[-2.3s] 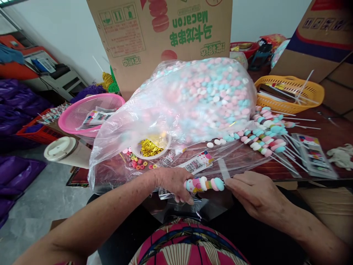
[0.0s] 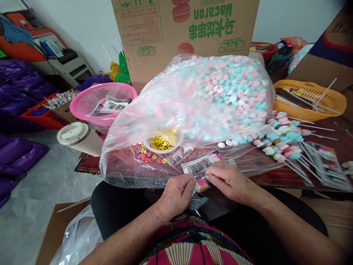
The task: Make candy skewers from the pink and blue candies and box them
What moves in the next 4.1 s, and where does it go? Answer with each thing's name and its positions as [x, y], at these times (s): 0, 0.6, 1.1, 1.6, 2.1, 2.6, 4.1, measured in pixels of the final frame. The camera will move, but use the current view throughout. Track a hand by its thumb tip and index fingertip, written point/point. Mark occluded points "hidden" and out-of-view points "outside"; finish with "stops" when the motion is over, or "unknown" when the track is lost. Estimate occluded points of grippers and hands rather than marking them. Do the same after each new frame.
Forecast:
pink and blue candy skewer: [193, 189] [175, 189] [167, 201] [143, 189] [142, 196] [146, 196] [153, 189]
clear printed candy wrapper: [195, 190] [173, 194] [163, 210] [143, 189] [141, 198] [146, 198] [153, 191]
left hand: [196, 180]/[193, 193] [186, 188]/[186, 186] [176, 204]/[172, 212] [147, 186]/[153, 191] [146, 177]/[149, 182] [149, 180]/[153, 182] [157, 172]/[159, 177]
right hand: [209, 175]/[213, 185] [182, 181]/[185, 190] [179, 190]/[176, 190] [154, 156]/[160, 164] [167, 138]/[169, 143] [159, 146]/[160, 142] [158, 174]/[167, 179]

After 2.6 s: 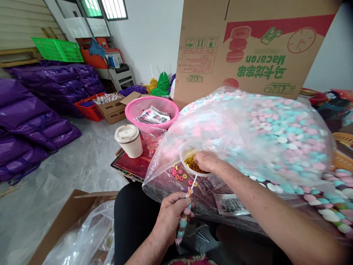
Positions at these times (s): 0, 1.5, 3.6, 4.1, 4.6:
pink and blue candy skewer: [184, 217] [192, 211] [237, 196] outside hidden
clear printed candy wrapper: [184, 219] [192, 213] [237, 193] outside hidden
clear printed candy wrapper: [210, 183] [210, 183] [210, 183] [210, 183] [221, 170]
left hand: [190, 199]/[190, 203] [198, 193]/[196, 199] [247, 204]/[243, 199] outside [228, 178]/[226, 169]
right hand: [193, 163]/[194, 160] [202, 196]/[209, 205] [237, 209]/[250, 230] outside outside/[350, 261]

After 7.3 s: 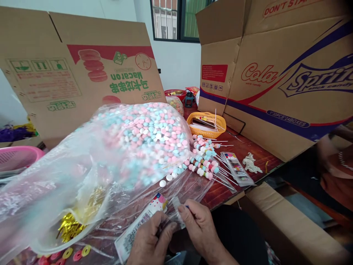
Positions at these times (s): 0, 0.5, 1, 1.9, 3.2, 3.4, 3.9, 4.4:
pink and blue candy skewer: [200, 172] [200, 172] [194, 184] [173, 228] [159, 255] [158, 249] stops
clear printed candy wrapper: [172, 215] [147, 221] [146, 223] [135, 242] outside outside [144, 246] outside
left hand: [174, 224]/[172, 227] [135, 228]/[135, 238] [138, 235]/[135, 258] outside outside/[169, 227] outside/[165, 216] [128, 244]/[129, 244] outside
right hand: [178, 208]/[189, 224] [221, 177]/[220, 182] unknown

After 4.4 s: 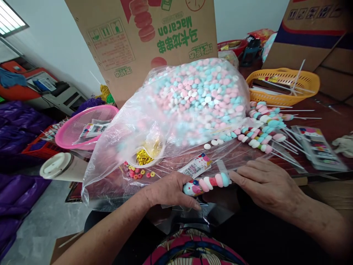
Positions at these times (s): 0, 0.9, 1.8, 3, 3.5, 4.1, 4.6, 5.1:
pink and blue candy skewer: [207, 184] [196, 191] [181, 196] [181, 193] [187, 195] [188, 195] [177, 193] [171, 220]
clear printed candy wrapper: [189, 190] [196, 191] [179, 197] [181, 193] [187, 195] [188, 196] [174, 195] [166, 224]
left hand: [201, 210]/[193, 198] [211, 208]/[204, 196] [183, 215]/[183, 204] [195, 204]/[179, 192] [203, 212]/[195, 192] [192, 191]/[195, 198] [176, 180]/[176, 187] [168, 196]/[175, 199]
right hand: [240, 178]/[228, 178] [220, 188]/[219, 195] [213, 191]/[221, 202] [204, 192]/[213, 204] [196, 195]/[204, 206] [193, 191]/[203, 200] [178, 190]/[184, 194] [173, 192]/[174, 198]

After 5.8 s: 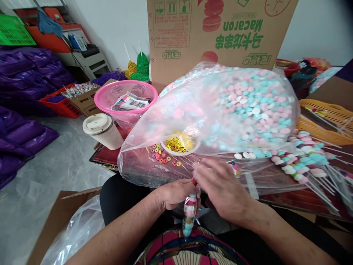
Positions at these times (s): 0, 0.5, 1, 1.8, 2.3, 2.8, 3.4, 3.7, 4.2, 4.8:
pink and blue candy skewer: [190, 211] [176, 192] [158, 199] [167, 204] [174, 201] [189, 200] [201, 205] [205, 212] [202, 214] [207, 204]
clear printed candy wrapper: [190, 211] [169, 189] [158, 200] [167, 206] [173, 202] [189, 202] [201, 207] [205, 213] [202, 216] [207, 206]
gold twist tie: hidden hidden hidden [181, 139] [182, 177] [190, 176] [205, 183] [204, 188] [201, 192] [213, 188]
left hand: [202, 191]/[199, 199] [188, 203]/[190, 200] [163, 178]/[165, 183] [171, 182]/[172, 187] [177, 178]/[179, 181] [194, 180]/[192, 182] [209, 184]/[205, 185] [211, 190]/[208, 195] [211, 194]/[208, 199] [215, 190]/[199, 175]
right hand: [208, 185]/[197, 176] [194, 200]/[199, 211] [177, 149]/[180, 148] [181, 140]/[183, 142] [188, 181]/[190, 187] [196, 189]/[192, 187] [219, 190]/[217, 200] [211, 188]/[213, 203] [210, 195]/[207, 197] [221, 191]/[217, 200]

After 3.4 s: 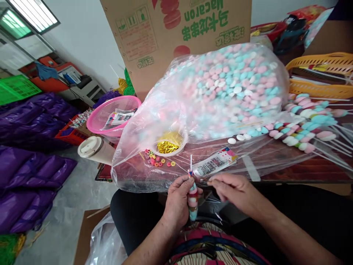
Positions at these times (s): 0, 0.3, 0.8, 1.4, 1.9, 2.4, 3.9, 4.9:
pink and blue candy skewer: [192, 200] [198, 206] [195, 209] [196, 198] [209, 153] [180, 142] hidden hidden
clear printed candy wrapper: [192, 202] [198, 207] [195, 210] [195, 200] [209, 151] [180, 139] hidden hidden
gold twist tie: [194, 177] [194, 182] [191, 187] [200, 181] [208, 172] hidden hidden hidden
left hand: [196, 178]/[196, 179] [200, 183]/[200, 188] [198, 187]/[200, 192] [200, 183]/[188, 170] [184, 164]/[206, 176] [198, 164]/[199, 177] unknown
right hand: [206, 181]/[208, 192] [199, 182]/[205, 195] [200, 188]/[200, 190] [207, 183]/[206, 191] [212, 169]/[213, 180] [205, 179]/[205, 174] outside [269, 146]/[274, 134]

